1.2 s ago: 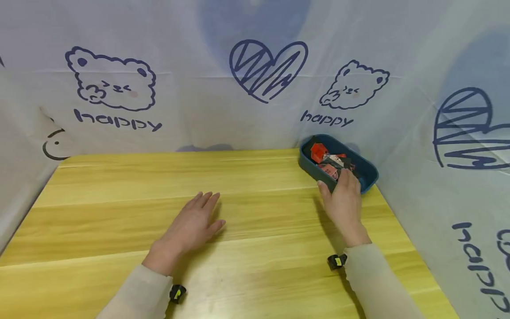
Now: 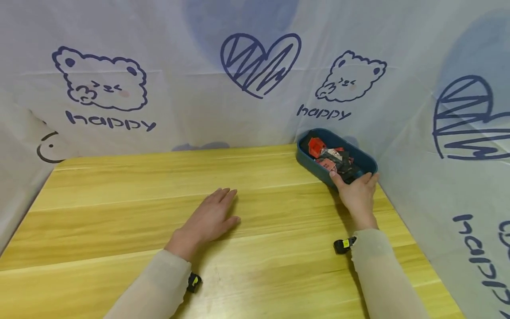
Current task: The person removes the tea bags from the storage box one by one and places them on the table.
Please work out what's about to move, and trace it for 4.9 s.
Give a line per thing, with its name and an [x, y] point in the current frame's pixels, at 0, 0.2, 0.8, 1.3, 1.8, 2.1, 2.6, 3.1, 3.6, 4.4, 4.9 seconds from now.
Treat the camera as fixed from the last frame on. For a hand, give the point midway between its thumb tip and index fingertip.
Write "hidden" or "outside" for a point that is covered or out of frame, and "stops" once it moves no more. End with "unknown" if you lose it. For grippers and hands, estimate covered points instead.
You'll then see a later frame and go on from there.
blue storage box: [336, 159] [335, 160] [309, 167] [278, 176] [237, 188] [223, 190] [221, 189] stops
left hand: [237, 201] [237, 201] [235, 199] [225, 196] [206, 196] [195, 196] [190, 194] [190, 195] unknown
right hand: [346, 170] [346, 171] [328, 174] [302, 180] [266, 187] [253, 186] [245, 186] stops

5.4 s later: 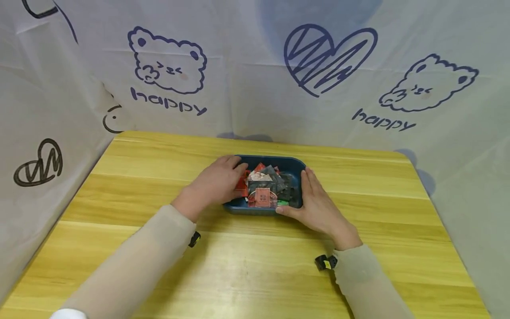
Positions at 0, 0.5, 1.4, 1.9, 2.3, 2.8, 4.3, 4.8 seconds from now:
blue storage box: [262, 184] [265, 184] [271, 182] hidden hidden hidden [275, 182] [275, 182]
bright red and black tea bag: [241, 185] hidden hidden hidden hidden [254, 178] [208, 172] [215, 172]
left hand: [243, 178] [250, 176] [250, 182] [248, 188] [253, 182] [252, 179] [209, 170] [215, 171]

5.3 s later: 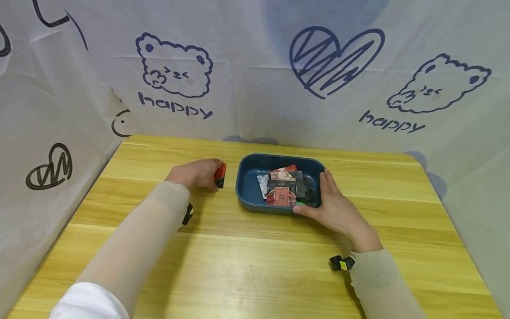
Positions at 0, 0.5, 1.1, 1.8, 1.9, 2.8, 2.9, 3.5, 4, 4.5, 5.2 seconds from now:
pink and black tea bag: [281, 193] [281, 193] [281, 193] [290, 197] [290, 197] [283, 191] [283, 190] [284, 186] [268, 178] [242, 166] [189, 159]
left hand: [221, 175] [222, 168] [276, 179] [284, 192] [283, 195] [282, 183] [281, 182] [282, 179] [266, 170] [240, 165] [190, 158]

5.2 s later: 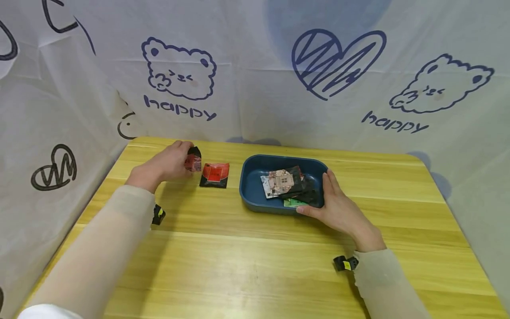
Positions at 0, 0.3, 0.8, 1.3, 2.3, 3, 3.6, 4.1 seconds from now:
pink and black tea bag: [194, 159] [191, 168] [192, 172] [193, 174] [195, 173] [187, 171] stops
left hand: [195, 159] [193, 167] [193, 172] [195, 173] [198, 166] [264, 164] [289, 177] [285, 181]

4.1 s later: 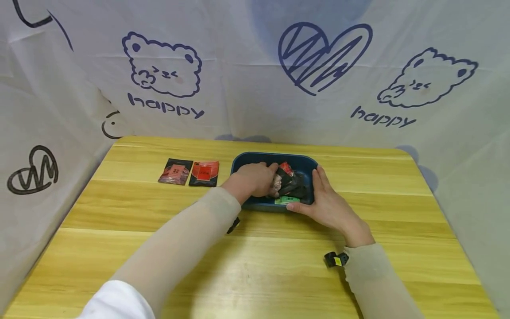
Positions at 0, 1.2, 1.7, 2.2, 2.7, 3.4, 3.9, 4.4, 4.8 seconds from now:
beige and black tea bag: [277, 183] [279, 186] [276, 183] [225, 166] [162, 158] [148, 169] [153, 171] stops
left hand: [276, 178] [277, 180] [274, 177] [227, 162] [168, 156] [150, 164] [156, 165] stops

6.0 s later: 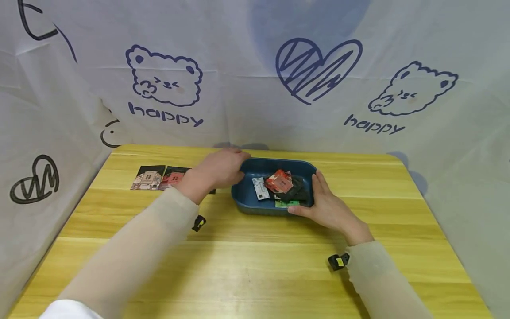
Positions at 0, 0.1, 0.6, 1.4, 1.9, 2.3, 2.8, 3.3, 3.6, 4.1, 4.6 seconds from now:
red patterned tea bag: [279, 182] [279, 182] [288, 180] hidden hidden [293, 176] [281, 157] [242, 158] [229, 168] [227, 184] [218, 207]
left hand: [246, 165] [256, 169] [284, 176] [289, 182] [293, 172] [292, 173] [276, 157] [238, 157] [226, 165] [223, 180] [215, 200]

